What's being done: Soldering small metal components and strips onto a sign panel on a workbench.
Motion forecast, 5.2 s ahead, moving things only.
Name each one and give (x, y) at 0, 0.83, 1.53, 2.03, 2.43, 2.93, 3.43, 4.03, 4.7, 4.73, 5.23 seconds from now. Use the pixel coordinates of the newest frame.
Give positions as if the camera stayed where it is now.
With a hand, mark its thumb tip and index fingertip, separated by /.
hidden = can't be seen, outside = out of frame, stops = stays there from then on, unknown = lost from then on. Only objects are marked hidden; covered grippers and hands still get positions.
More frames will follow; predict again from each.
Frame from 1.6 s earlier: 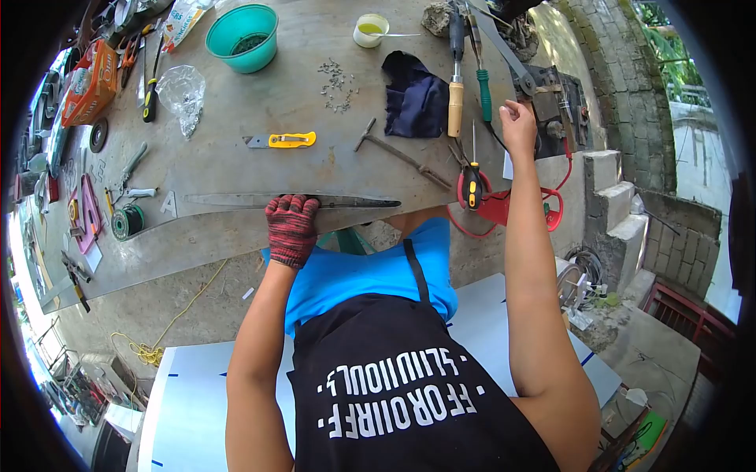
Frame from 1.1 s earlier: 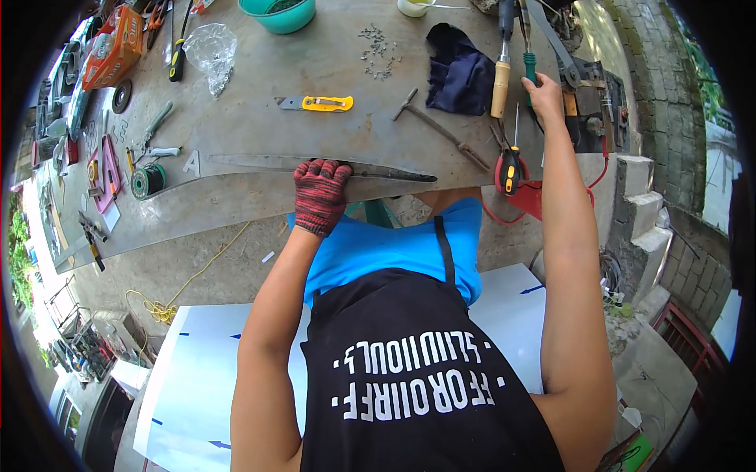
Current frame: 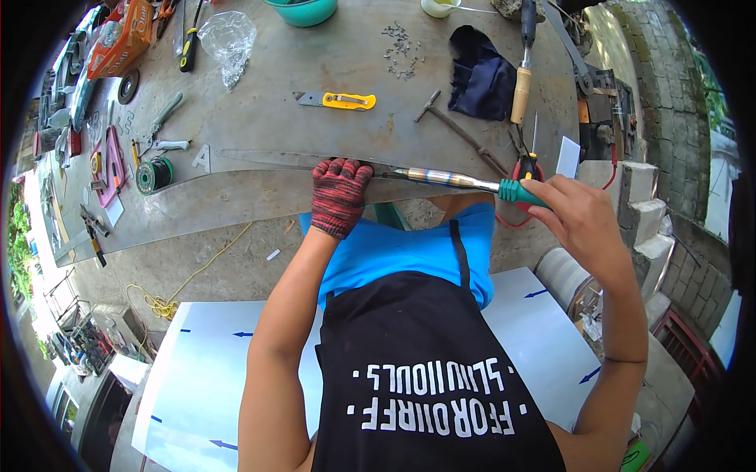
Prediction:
green-handled soldering iron: (487, 185) (464, 179) (460, 173) (458, 169) (457, 168) stops
right hand: (537, 212)/(530, 184) (518, 210)/(512, 178) unknown

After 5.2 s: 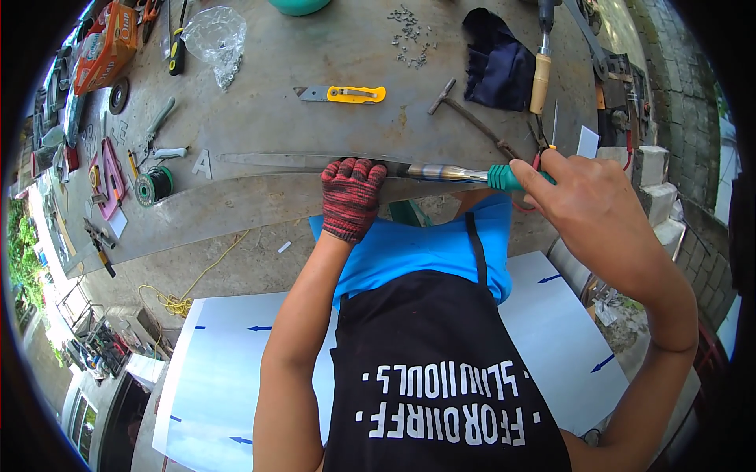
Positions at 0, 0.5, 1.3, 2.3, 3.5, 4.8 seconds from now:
green-handled soldering iron: (478, 176) (479, 176) (478, 173) (477, 169) (477, 168) (523, 173)
right hand: (535, 203)/(531, 169) (536, 205)/(526, 166) (536, 201)/(527, 165) (539, 199)/(527, 162) (533, 198)/(525, 162) (592, 204)/(585, 171)

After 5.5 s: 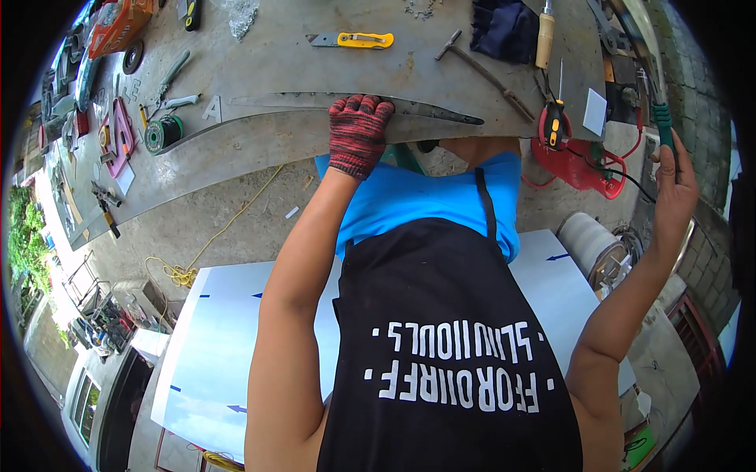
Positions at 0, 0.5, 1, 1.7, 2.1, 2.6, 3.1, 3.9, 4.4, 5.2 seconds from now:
green-handled soldering iron: (659, 100) (637, 52) (586, 7) (571, 18) stops
long tapered metal sign piece with edge strip: (357, 103) (357, 106) (357, 106) (358, 107) (357, 110) (360, 106) (360, 106) (363, 109) (366, 105) (384, 100)
left hand: (378, 121)/(389, 108) (374, 122)/(385, 110) (374, 123)/(383, 111) (376, 125)/(384, 113) (374, 127)/(382, 114) (372, 125)/(382, 112) (379, 122)/(383, 111) (360, 128)/(361, 115) (345, 115)/(351, 108) (381, 113)/(383, 102)
right hand: (664, 144)/(670, 129) (622, 84)/(630, 74) (573, 33)/(583, 27) (569, 37)/(577, 30) (495, 89)/(492, 77) (462, 118)/(459, 112) (459, 116)/(456, 111) (461, 118)/(459, 111) (467, 112)/(465, 101) (431, 115)/(421, 108)

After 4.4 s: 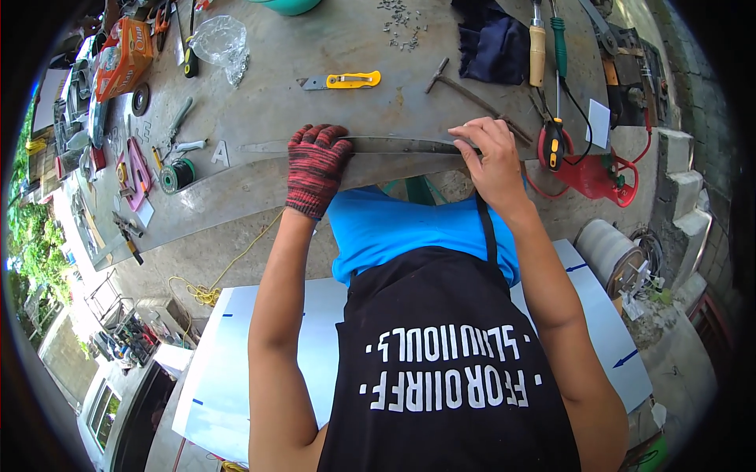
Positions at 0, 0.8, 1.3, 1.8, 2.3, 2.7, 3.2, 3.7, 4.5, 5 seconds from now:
long tapered metal sign piece with edge strip: (360, 145) (379, 136) (379, 134) (380, 133) (378, 138) (380, 134) (380, 142) stops
left hand: (344, 154)/(348, 147) (378, 149)/(380, 138) (382, 145)/(385, 137) (383, 145)/(386, 137) (381, 148)/(390, 139) (381, 145)/(389, 136) (376, 145)/(383, 136) stops
right hand: (458, 144)/(456, 133) (425, 149)/(415, 142) (425, 148)/(413, 141) (426, 146)/(413, 141) (425, 148)/(413, 145) (427, 147)/(414, 145) (462, 168)/(457, 150) (424, 154)/(414, 146) (429, 152)/(416, 147) (462, 153)/(452, 138)

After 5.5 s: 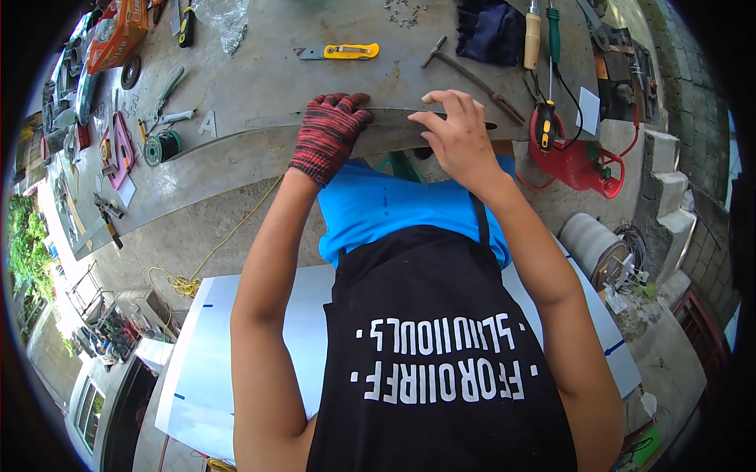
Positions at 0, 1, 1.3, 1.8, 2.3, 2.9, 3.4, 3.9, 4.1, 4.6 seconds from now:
long tapered metal sign piece with edge strip: (378, 117) (375, 113) (373, 115) (374, 114) (373, 117) (376, 124) (374, 127) (372, 123) (372, 123) (369, 131)
left hand: (360, 124)/(366, 116) (384, 121)/(389, 115) (380, 122)/(385, 116) (380, 124)/(387, 117) (378, 124)/(383, 118) (370, 132)/(371, 123) (364, 133)/(366, 121) (363, 131)/(369, 120) (363, 131)/(368, 120) (361, 139)/(367, 130)
right hand: (431, 131)/(420, 117) (422, 127)/(405, 121) (424, 128)/(410, 121) (422, 129)/(409, 126) (426, 130)/(410, 120) (466, 127)/(458, 109) (474, 125)/(466, 107) (478, 121)/(469, 105) (482, 118)/(474, 103) (498, 106)/(492, 90)

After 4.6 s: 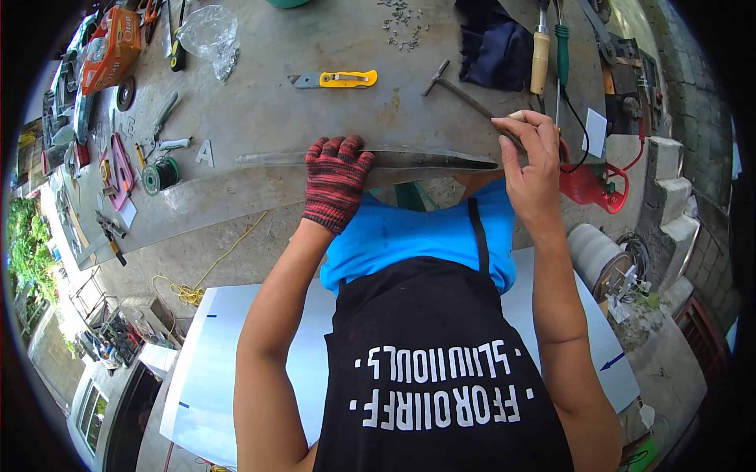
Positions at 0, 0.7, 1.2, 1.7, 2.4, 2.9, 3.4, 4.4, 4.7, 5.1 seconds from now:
right hand: (505, 139)/(500, 123) (454, 69)/(450, 64) (425, 36)/(414, 36) (424, 17)/(413, 15) (414, 13)/(407, 14) (414, 2)/outside (400, 7)/(402, 3) (409, 163)/(405, 156) (411, 166)/(410, 159) (442, 159)/(441, 153)

